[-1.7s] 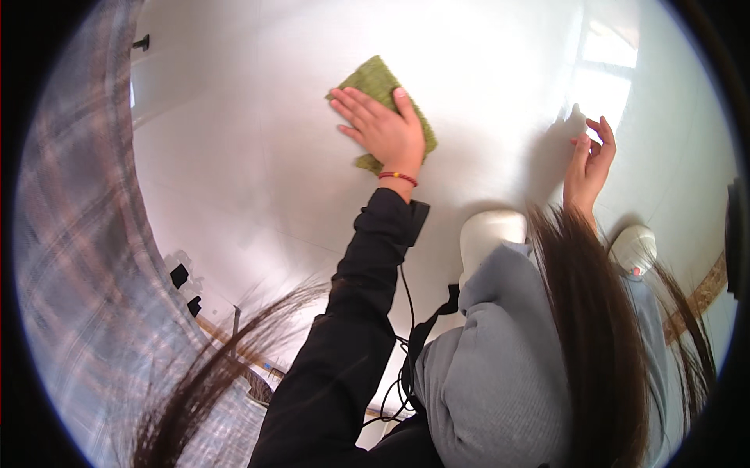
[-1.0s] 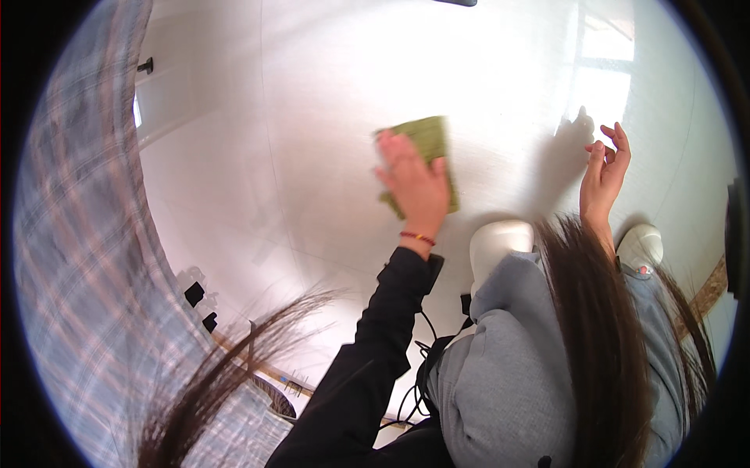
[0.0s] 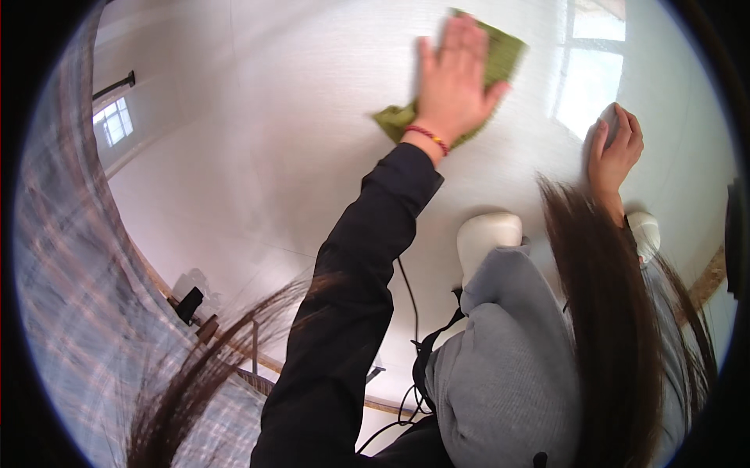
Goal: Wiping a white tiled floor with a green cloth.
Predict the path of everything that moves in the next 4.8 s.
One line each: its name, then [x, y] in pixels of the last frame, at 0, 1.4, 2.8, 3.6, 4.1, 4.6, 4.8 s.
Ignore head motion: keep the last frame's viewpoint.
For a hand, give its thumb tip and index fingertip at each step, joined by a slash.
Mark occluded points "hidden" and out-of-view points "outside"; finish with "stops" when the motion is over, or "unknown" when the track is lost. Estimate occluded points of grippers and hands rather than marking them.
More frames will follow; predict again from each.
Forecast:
green cloth: [457, 82] [556, 55] [379, 150] [390, 193] [423, 124] [450, 124] [469, 146]
left hand: [507, 85]/[477, 31] [514, 79]/[523, 35] [372, 164]/[332, 139] [395, 241]/[371, 220] [399, 166]/[389, 132] [451, 153]/[434, 105] [488, 182]/[477, 121]
right hand: [604, 120]/[616, 105] [592, 74]/[595, 46] [407, 201]/[402, 159] [442, 190]/[403, 184] [495, 142]/[473, 109] [461, 184]/[492, 158] [445, 207]/[489, 192]

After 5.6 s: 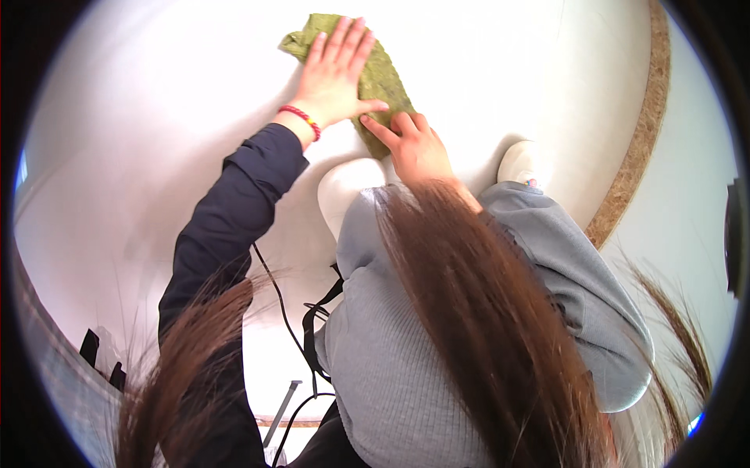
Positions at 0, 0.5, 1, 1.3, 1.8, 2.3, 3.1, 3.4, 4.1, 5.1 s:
green cloth: [366, 76] [217, 108] [244, 171] [292, 118] [429, 43] [445, 43] [454, 98] [454, 88] [339, 108] [399, 117]
left hand: [383, 103]/[370, 32] [208, 108]/[164, 113] [282, 214]/[248, 208] [297, 172]/[274, 152] [397, 73]/[391, 60] [442, 79]/[430, 27] [418, 109]/[448, 48] [409, 62]/[432, 20] [306, 162]/[255, 129] [371, 176]/[374, 151]
right hand: [393, 145]/[368, 121] [283, 107]/[252, 102] [270, 130]/[257, 138] [330, 65]/[313, 71] [488, 34]/[479, 24] [456, 21]/outside [478, 102]/[512, 118] [474, 89]/[512, 92] [382, 118]/[356, 97] [445, 94]/[435, 78]

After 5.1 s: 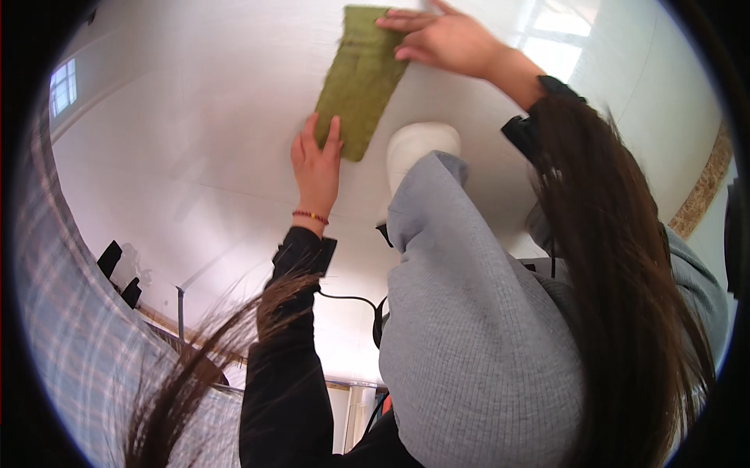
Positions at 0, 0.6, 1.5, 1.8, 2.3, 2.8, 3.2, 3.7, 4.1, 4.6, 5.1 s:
green cloth: [360, 84] [580, 91] [546, 129] [540, 147] [555, 177] [571, 42] [507, 73] [538, 30] [551, 118] [542, 138] [590, 110]
left hand: [337, 143]/[336, 118] [535, 108]/[547, 93] [504, 135]/[546, 100] [535, 153]/[548, 126] [564, 176]/[592, 173] [561, 19]/outside [484, 64]/[480, 12] [501, 54]/[454, 10] [527, 132]/[511, 80] [537, 159]/[563, 135] [586, 112]/[609, 105]
right hand: [407, 59]/[405, 43] [596, 98]/[618, 86] [539, 150]/[574, 153] [531, 172]/[562, 182] [529, 170]/[546, 198] [564, 60]/[600, 78] [509, 101]/[546, 83] [568, 44]/[581, 19] [575, 146]/[596, 128] [537, 179]/[556, 178] [573, 142]/[600, 155]

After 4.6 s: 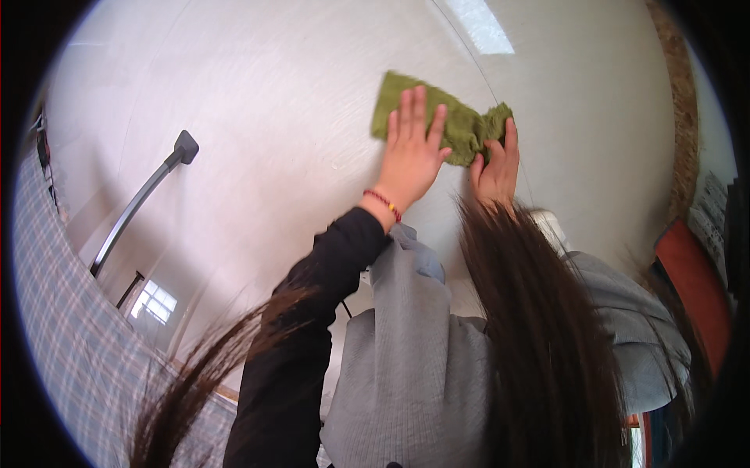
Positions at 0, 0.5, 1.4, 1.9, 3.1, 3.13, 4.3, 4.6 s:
green cloth: [445, 121] [440, 45] [370, 136] [369, 142] [349, 141] stops
left hand: [450, 151]/[442, 107] [433, 58]/[436, 22] [353, 157]/[313, 133] [313, 124]/[270, 117] [270, 190]/[240, 194] [262, 210]/[235, 217] outside outside
right hand: [481, 155]/[491, 137] [464, 93]/[494, 67] [409, 147]/[405, 107] [379, 100]/[388, 56] [383, 96]/[384, 55] [385, 95]/[386, 54] [379, 86]/[382, 50] [383, 87]/[384, 54]

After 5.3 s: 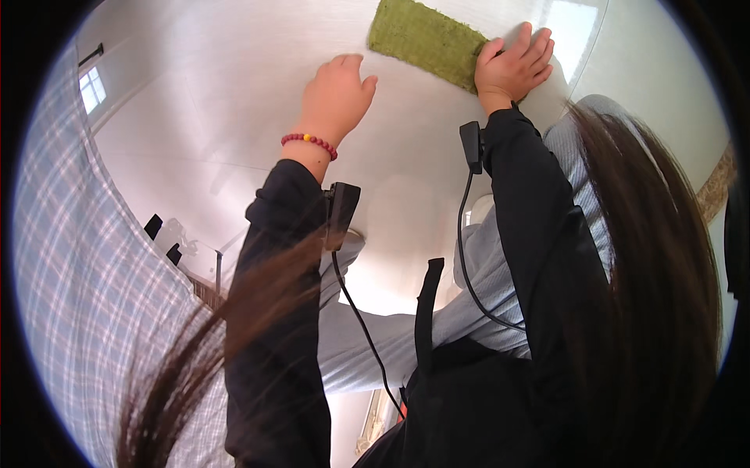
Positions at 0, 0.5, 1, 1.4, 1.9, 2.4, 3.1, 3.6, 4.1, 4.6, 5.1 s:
green cloth: [441, 44] [441, 44] [441, 44] [441, 44] [441, 44] [462, 48] [437, 116] [336, 140] [339, 147] [359, 143] [362, 133]
left hand: [369, 78]/[354, 60] [348, 136]/[325, 131] [364, 157]/[334, 131] [367, 165]/[340, 131] [350, 169]/[348, 134] [322, 154]/[350, 134] [341, 138]/[334, 130] [318, 118]/[339, 105] [336, 116]/[347, 106] [333, 124]/[337, 109] [338, 111]/[335, 88]
right hand: [494, 39]/[523, 23] [501, 44]/[530, 28] [504, 39]/[531, 25] [508, 39]/[533, 24] [512, 32]/[536, 19] [534, 40]/[550, 33] [469, 100]/[506, 94] [327, 135]/[344, 96] [368, 132]/[389, 90] [377, 129]/[402, 83] [379, 130]/[388, 95]

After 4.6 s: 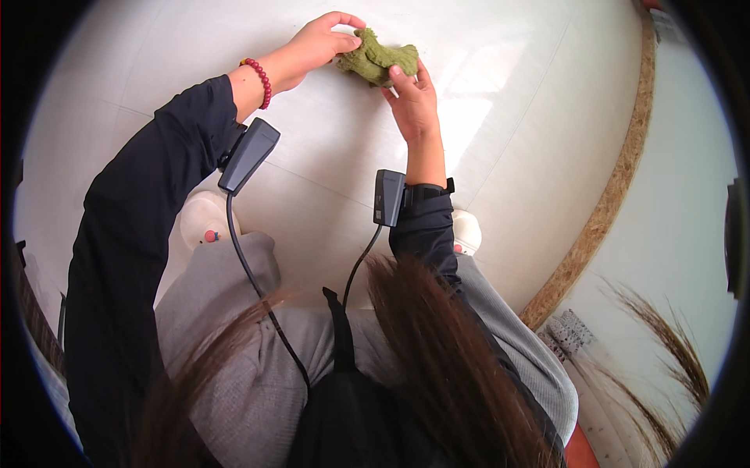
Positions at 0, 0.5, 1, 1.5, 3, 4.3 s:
green cloth: [379, 60] [388, 52] [406, 77] [509, 120] [410, 38] [432, 170]
left hand: [359, 37]/[362, 34] [359, 38]/[367, 21] [310, 64]/[290, 38] [280, 94]/[256, 61] [280, 76]/[242, 65] [350, 114]/[357, 90]
right hand: [389, 66]/[409, 55] [389, 69]/[414, 44] [435, 80]/[425, 71] [494, 99]/[516, 115] [377, 34]/[417, 32] [419, 164]/[448, 169]

